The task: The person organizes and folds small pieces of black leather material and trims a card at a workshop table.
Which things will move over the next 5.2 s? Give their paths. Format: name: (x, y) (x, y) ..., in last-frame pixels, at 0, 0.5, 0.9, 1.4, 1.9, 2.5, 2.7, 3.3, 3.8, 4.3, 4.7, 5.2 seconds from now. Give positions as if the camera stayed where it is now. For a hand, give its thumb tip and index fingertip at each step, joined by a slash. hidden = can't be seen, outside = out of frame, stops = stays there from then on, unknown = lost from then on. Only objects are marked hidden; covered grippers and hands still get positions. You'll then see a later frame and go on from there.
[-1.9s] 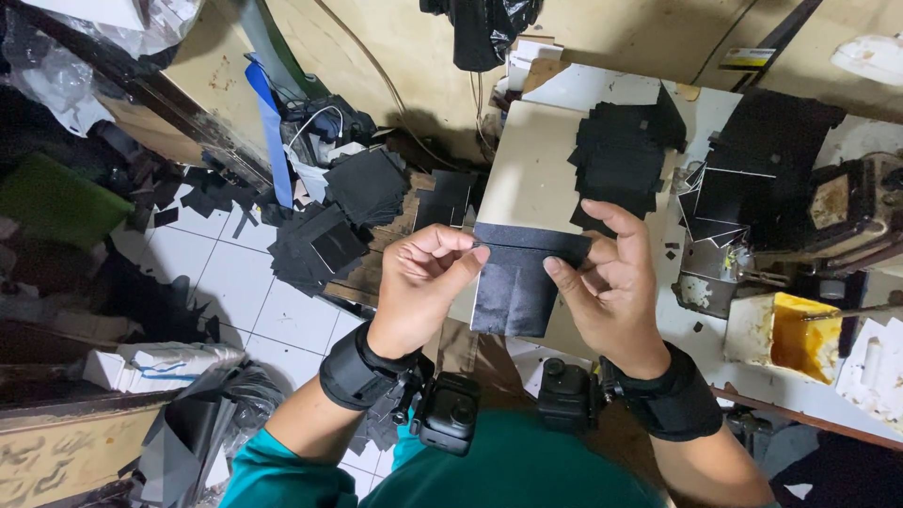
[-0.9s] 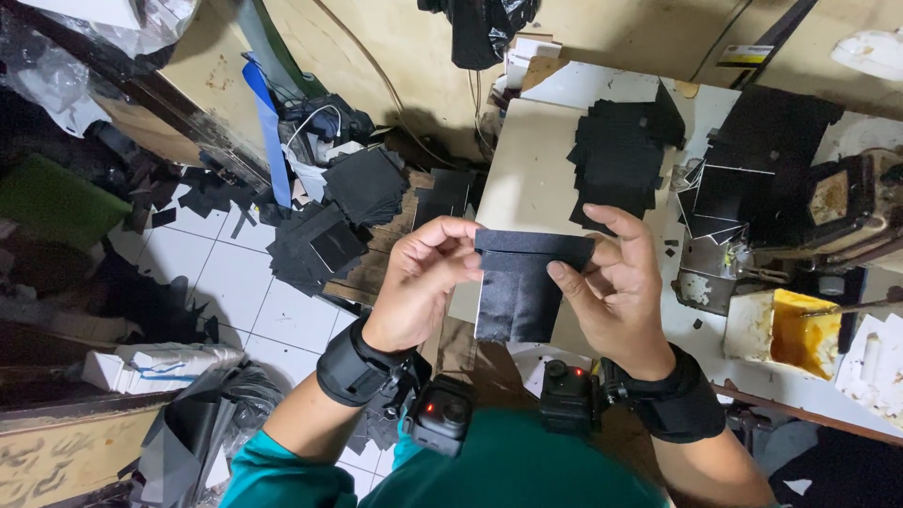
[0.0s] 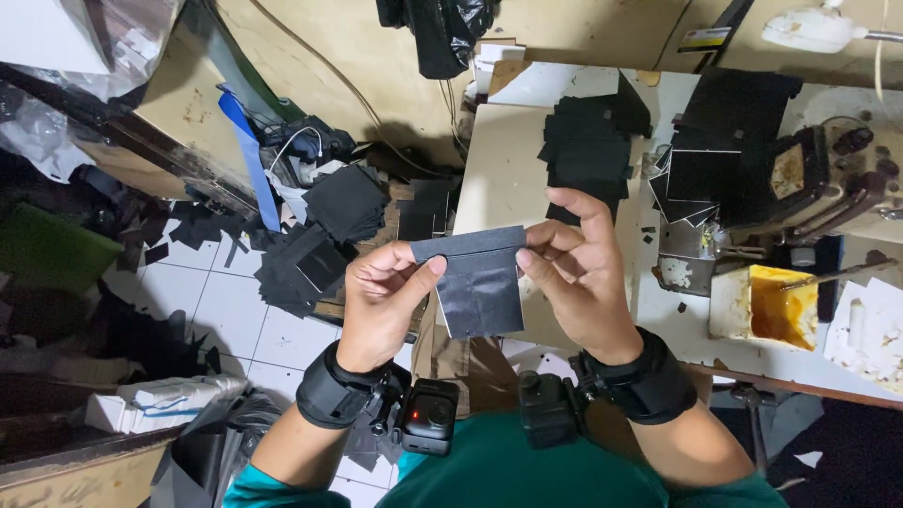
black leather card pocket piece: (477, 279) (481, 282) (483, 283) (485, 283) (499, 283) (506, 286) (509, 289) (509, 291) stops
left hand: (438, 267)/(442, 256) (438, 268)/(442, 257) (441, 270)/(443, 260) (441, 271)/(443, 263) (454, 274)/(455, 270) (472, 280)/(472, 249) (486, 306)/(490, 274) (483, 308)/(488, 285) (490, 294)/(488, 282) (495, 298)/(487, 287) (495, 326)/(493, 283) (497, 298)/(493, 284)
right hand: (524, 259)/(548, 197) (526, 259)/(541, 197) (515, 262)/(539, 196) (516, 265)/(543, 189) (527, 263)/(550, 202) (546, 297)/(544, 264) (540, 302)/(530, 270) (547, 298)/(543, 265) (545, 292)/(545, 253) (542, 308)/(538, 269) (538, 306)/(540, 266) (531, 302)/(550, 256)

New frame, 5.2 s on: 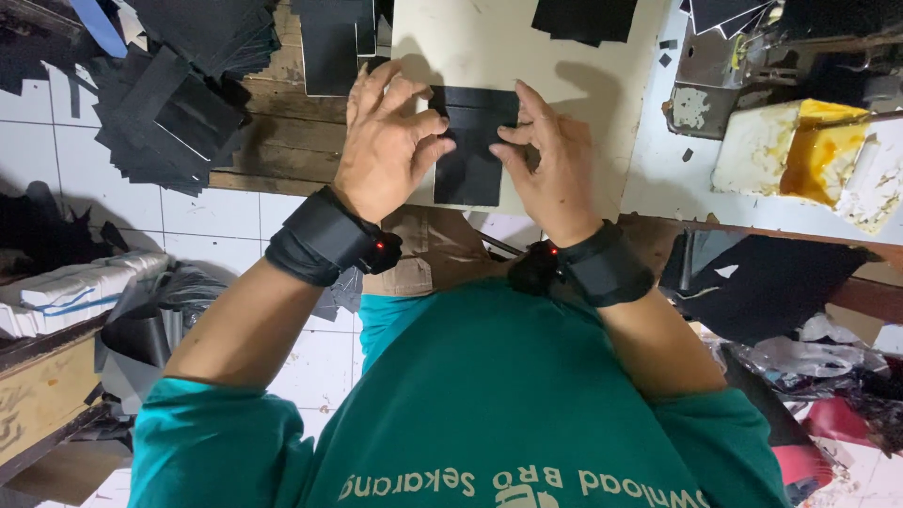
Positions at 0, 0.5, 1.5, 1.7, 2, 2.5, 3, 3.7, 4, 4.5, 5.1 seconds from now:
black leather card pocket piece: (471, 145) (474, 136) (416, 141) (394, 147) (192, 112) (182, 108) stops
left hand: (448, 149)/(442, 129) (427, 220)/(452, 195) (386, 194)/(365, 179) (354, 194)/(355, 187) (217, 166)/(209, 166) (210, 148)/(188, 147) (475, 215)/(532, 169) (460, 213)/(473, 216) (440, 179)/(453, 188) (458, 202)/(451, 224) (306, 161)/(291, 143)
right hand: (492, 150)/(521, 82) (468, 189)/(503, 96) (447, 233)/(427, 188) (446, 233)/(428, 183) (445, 232)/(431, 197) (441, 254)/(440, 248) (423, 331)/(434, 321) (414, 359)/(411, 346) (416, 369)/(404, 357) (422, 358)/(416, 344) (437, 294)/(449, 280)

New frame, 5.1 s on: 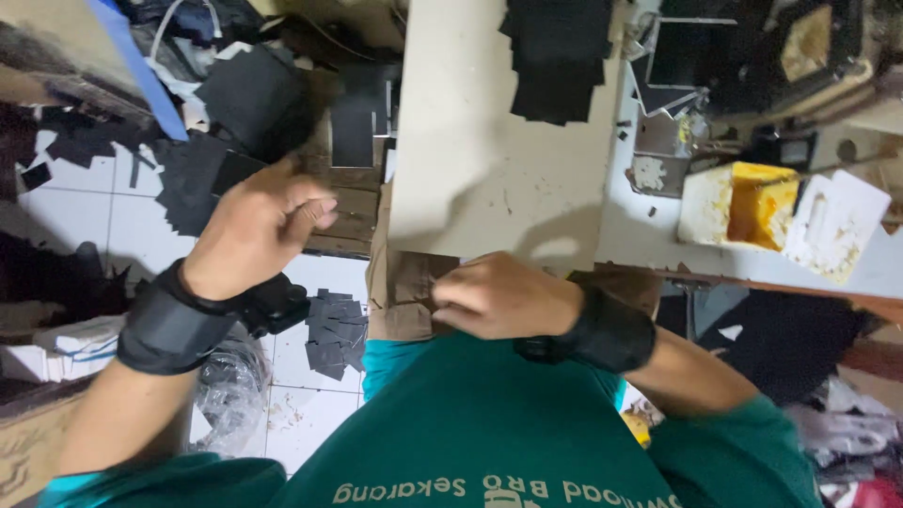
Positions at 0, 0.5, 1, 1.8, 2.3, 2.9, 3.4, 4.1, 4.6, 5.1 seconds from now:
black T-shaped piece with white card backing: (351, 131) (351, 131) (351, 131) (347, 131) (313, 122) (471, 189) (473, 196) stops
left hand: (341, 204)/(330, 191) (336, 172)/(332, 179) (368, 159)/(324, 130) (352, 169)/(300, 139) (298, 150)/(297, 153) (448, 210)/(448, 213) (472, 84)/(456, 73) (585, 7)/(593, 9) outside (588, 1)/outside
right hand: (442, 324)/(453, 313) (527, 257)/(531, 257) (536, 260)/(543, 262) (528, 260)/(532, 260) (442, 289)/(431, 247) (555, 257)/(554, 250) (581, 245)/(581, 250) (584, 244)/(583, 250) (583, 247)/(580, 248) (594, 234)/(595, 223)

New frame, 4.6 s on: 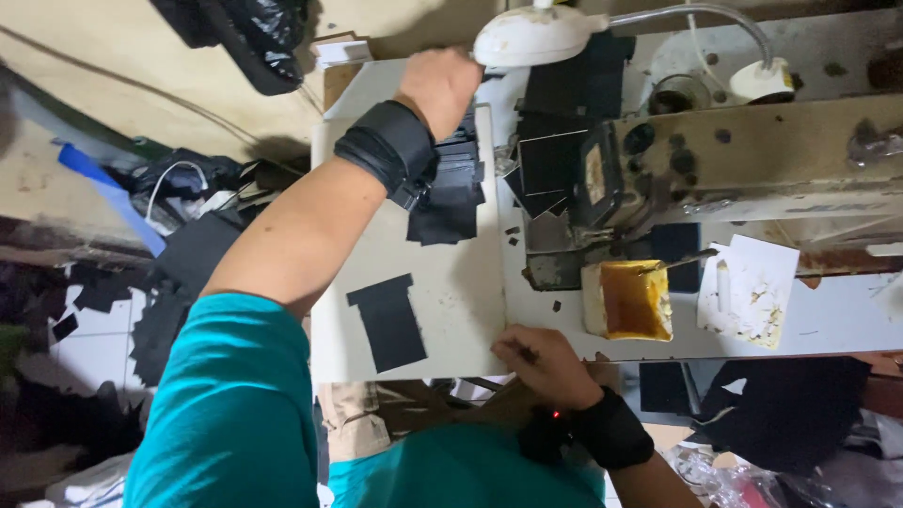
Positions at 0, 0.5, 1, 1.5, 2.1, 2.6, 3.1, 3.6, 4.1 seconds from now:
thin black lining piece with leather strip: (429, 112) (363, 204) (363, 409) (462, 363) (444, 374) (352, 376) (359, 347) (356, 337) (354, 336)
left hand: (461, 81)/(470, 73) (365, 212)/(369, 193) (368, 397)/(378, 371) (380, 389)/(396, 344) (361, 392)/(371, 348) (333, 381)/(342, 375) (338, 344)/(343, 348) (338, 337)/(345, 343) (337, 336)/(341, 345)
right hand: (496, 353)/(497, 353) (495, 345)/(496, 333) (410, 396)/(412, 342) (509, 360)/(526, 322) (489, 366)/(504, 326) (401, 358)/(408, 315) (412, 325)/(422, 289) (406, 317)/(416, 288) (405, 318)/(416, 289)

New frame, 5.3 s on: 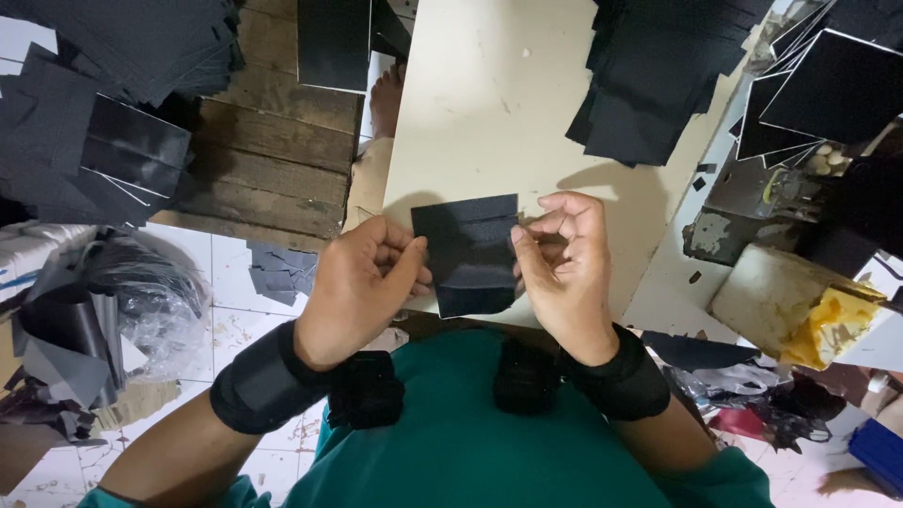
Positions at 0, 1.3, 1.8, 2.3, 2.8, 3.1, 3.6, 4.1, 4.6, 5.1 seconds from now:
thin black lining piece with leather strip: (471, 264) (467, 273) (471, 283) (464, 297) (464, 299) (464, 300) (458, 298) (461, 304) (466, 316) (461, 308)
left hand: (423, 251)/(419, 256) (412, 290)/(413, 253) (427, 304)/(431, 245) (430, 308)/(426, 246) (433, 309)/(429, 248) (434, 312)/(427, 248) (439, 316)/(419, 236) (422, 278)/(421, 232) (444, 322)/(424, 229) (418, 343)/(439, 307)
right hand: (515, 234)/(544, 201) (509, 271)/(514, 256) (511, 273)/(514, 258) (515, 270)/(519, 259) (515, 270)/(516, 256) (514, 272)/(514, 257) (514, 275)/(514, 261) (510, 254)/(518, 243) (483, 304)/(515, 221) (476, 343)/(465, 286)

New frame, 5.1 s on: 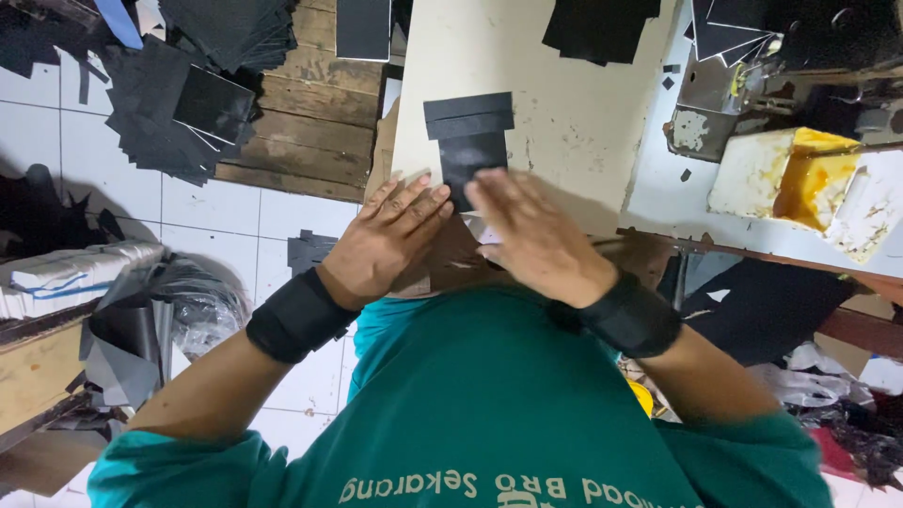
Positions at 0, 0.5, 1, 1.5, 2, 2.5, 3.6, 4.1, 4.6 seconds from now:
black T-shaped piece with white card backing: (468, 110) (468, 110) (468, 110) (458, 101) (457, 106) (510, 128) (488, 102) (532, 149) (516, 157)
thin black lining piece with leather strip: (470, 159) (470, 159) (470, 159) (457, 150) (456, 153) hidden (513, 135) (555, 205) (527, 213)
left hand: (429, 245)/(448, 203) (415, 245)/(431, 211) (426, 244)/(440, 211) (432, 224)/(425, 214) (425, 172)/(420, 135) (441, 148)/(406, 74) (462, 111)/(441, 114) (480, 147)/(498, 111) (418, 133)/(424, 98)
right hand: (483, 253)/(472, 186) (499, 225)/(513, 155) (467, 213)/(476, 147) (464, 211)/(457, 152) (457, 212)/(464, 135) (550, 144)/(589, 74) (520, 181)/(514, 154) (580, 140)/(679, 30) (573, 141)/(656, 36)

